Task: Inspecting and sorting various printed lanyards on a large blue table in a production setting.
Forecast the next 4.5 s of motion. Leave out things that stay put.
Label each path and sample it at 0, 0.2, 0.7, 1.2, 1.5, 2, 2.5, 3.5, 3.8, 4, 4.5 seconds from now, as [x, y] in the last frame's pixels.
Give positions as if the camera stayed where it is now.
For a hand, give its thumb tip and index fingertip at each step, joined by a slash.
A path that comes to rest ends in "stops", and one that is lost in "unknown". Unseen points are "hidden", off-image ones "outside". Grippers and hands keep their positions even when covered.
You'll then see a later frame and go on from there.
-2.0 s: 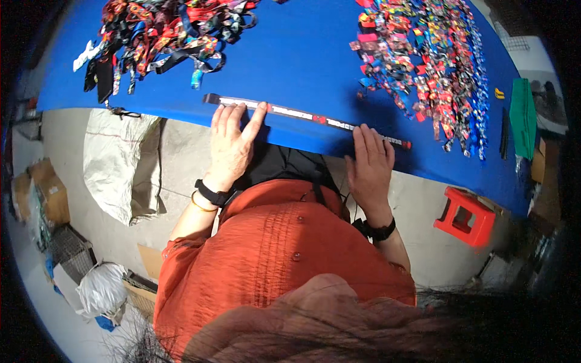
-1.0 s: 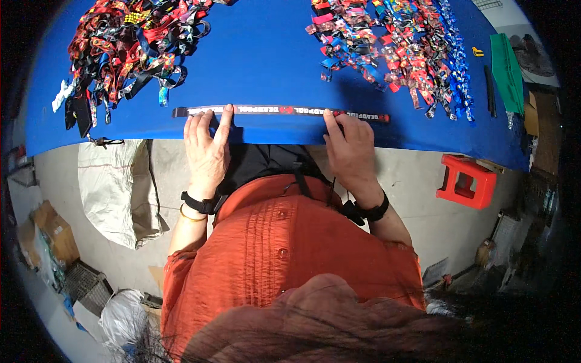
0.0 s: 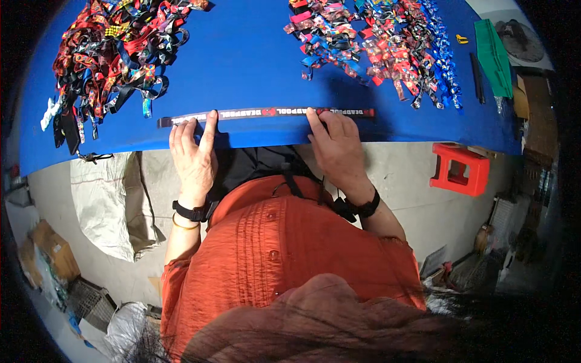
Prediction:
black Deadpool printed lanyard strap: [269, 113] [269, 113] [269, 113] [269, 113] [269, 113] [269, 113] [269, 113] [269, 113] [226, 114] stops
left hand: [203, 146]/[216, 112] [203, 143]/[215, 112] [200, 145]/[216, 113] [202, 145]/[216, 112] [204, 142]/[217, 112] [209, 141]/[218, 112] [214, 140]/[215, 109] [219, 126]/[215, 108] [219, 126]/[217, 108] [220, 125]/[216, 108] [220, 115]/[217, 106]
right hand: [315, 137]/[311, 111] [316, 138]/[311, 112] [313, 138]/[311, 111] [315, 137]/[311, 111] [317, 135]/[311, 110] [319, 134]/[313, 110] [314, 132]/[311, 110] [254, 124]/[250, 108] [237, 119]/[233, 108] [237, 117]/[235, 111] [237, 121]/[233, 113]

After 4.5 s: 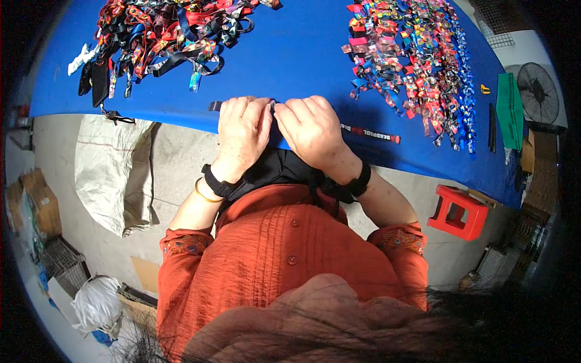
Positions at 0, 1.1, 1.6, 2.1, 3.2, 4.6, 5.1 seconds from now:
black Deadpool printed lanyard strap: [274, 106] [289, 136] [288, 138] [303, 102] [304, 123] [323, 95] [325, 107]
left hand: [267, 109]/[267, 100] [276, 105]/[279, 100] [270, 99]/[272, 96] [250, 96]/[256, 95] [299, 115]/[299, 115] [284, 63]/[289, 71] [284, 75]/[294, 84]
right hand: [282, 119]/[282, 111] [326, 116]/[324, 102] [327, 140]/[321, 131] [354, 110]/[355, 101] [313, 110]/[309, 106] [381, 71]/[365, 61] [379, 69]/[364, 60]

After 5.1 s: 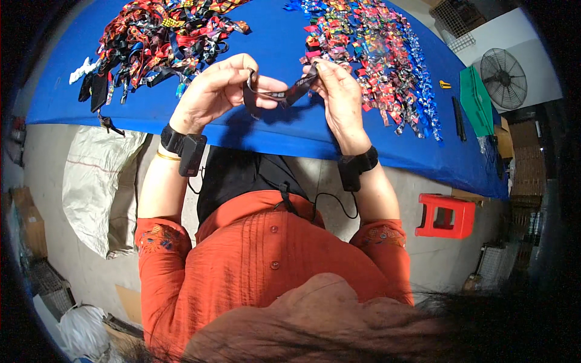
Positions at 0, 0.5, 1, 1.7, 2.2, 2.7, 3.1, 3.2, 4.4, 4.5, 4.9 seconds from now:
black Deadpool printed lanyard strap: [282, 96] [278, 108] [274, 107] [270, 98] [270, 97] [273, 98] [272, 98] [272, 97] [283, 91] stops
left hand: [246, 66]/[253, 72] [263, 64]/[269, 68] [271, 63]/[274, 68] [267, 66]/[269, 70] [268, 65]/[270, 69] [271, 67]/[273, 73] [271, 68]/[272, 73] [271, 68]/[271, 75] [282, 123]/[290, 119] [282, 129]/[290, 124] [274, 134]/[286, 123]
right hand: [324, 64]/[313, 61] [306, 68]/[296, 65] [293, 68]/[286, 64] [286, 68]/[281, 64] [282, 68]/[279, 64] [283, 66]/[281, 65] [281, 67]/[277, 62] [281, 68]/[276, 63] [298, 59]/[291, 57] [300, 58]/[291, 57] [295, 66]/[289, 65]

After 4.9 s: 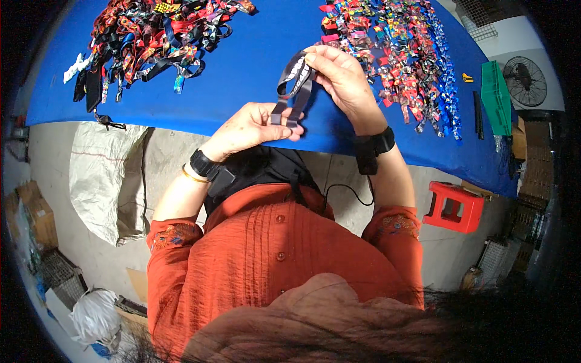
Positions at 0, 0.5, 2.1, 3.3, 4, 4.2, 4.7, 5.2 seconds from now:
black Deadpool printed lanyard strap: [293, 86] [286, 95] [277, 96] [292, 95] [289, 114] stops
left hand: [285, 133]/[298, 119] [279, 78]/[280, 69] [279, 70]/[276, 71] [283, 130]/[301, 124] [287, 108]/[288, 92] [290, 103]/[290, 89] [291, 101]/[291, 90] [286, 99]/[286, 97]
right hand: [310, 56]/[303, 53] [292, 71]/[284, 68] [287, 71]/[282, 64] [305, 62]/[297, 60] [297, 97]/[289, 94] [302, 95]/[295, 90] [303, 92]/[297, 92] [306, 85]/[298, 91]

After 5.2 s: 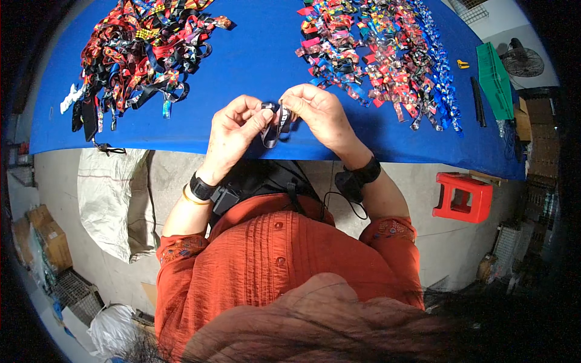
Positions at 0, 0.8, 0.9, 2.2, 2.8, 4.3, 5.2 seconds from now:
black Deadpool printed lanyard strap: [274, 127] [276, 128] [276, 128] [259, 133] [266, 100] [275, 135] [263, 146]
left hand: [268, 115]/[268, 113] [271, 108]/[265, 115] [272, 108]/[264, 116] [240, 101]/[241, 107] [229, 74]/[232, 79] [276, 135]/[275, 125] [266, 144]/[261, 136]
right hand: [287, 97]/[280, 104] [282, 103]/[279, 104] [282, 103]/[279, 104] [281, 100]/[279, 99] [298, 72]/[294, 74] [279, 122]/[278, 113] [265, 125]/[259, 129]

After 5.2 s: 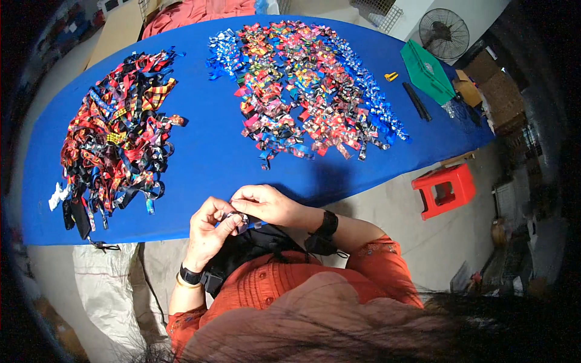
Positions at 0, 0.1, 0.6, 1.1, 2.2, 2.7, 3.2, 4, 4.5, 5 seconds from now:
black Deadpool printed lanyard strap: [237, 221] [236, 219] [228, 207] [231, 212] [237, 213] [237, 209] [233, 206] [235, 208] [246, 220] [247, 222]
left hand: [239, 218]/[233, 213] [239, 217]/[232, 213] [230, 204]/[223, 203] [226, 207]/[218, 204] [234, 220]/[221, 218] [233, 221]/[222, 219] [224, 216]/[218, 217] [225, 217]/[220, 220] [230, 225]/[230, 229] [235, 225]/[234, 231]
right hand: [234, 203]/[230, 208] [233, 202]/[230, 207] [234, 199]/[239, 195] [239, 214]/[245, 211] [245, 223]/[233, 211] [241, 219]/[231, 205] [235, 215]/[227, 202] [234, 217]/[227, 199] [242, 209]/[235, 216] [245, 214]/[239, 213]

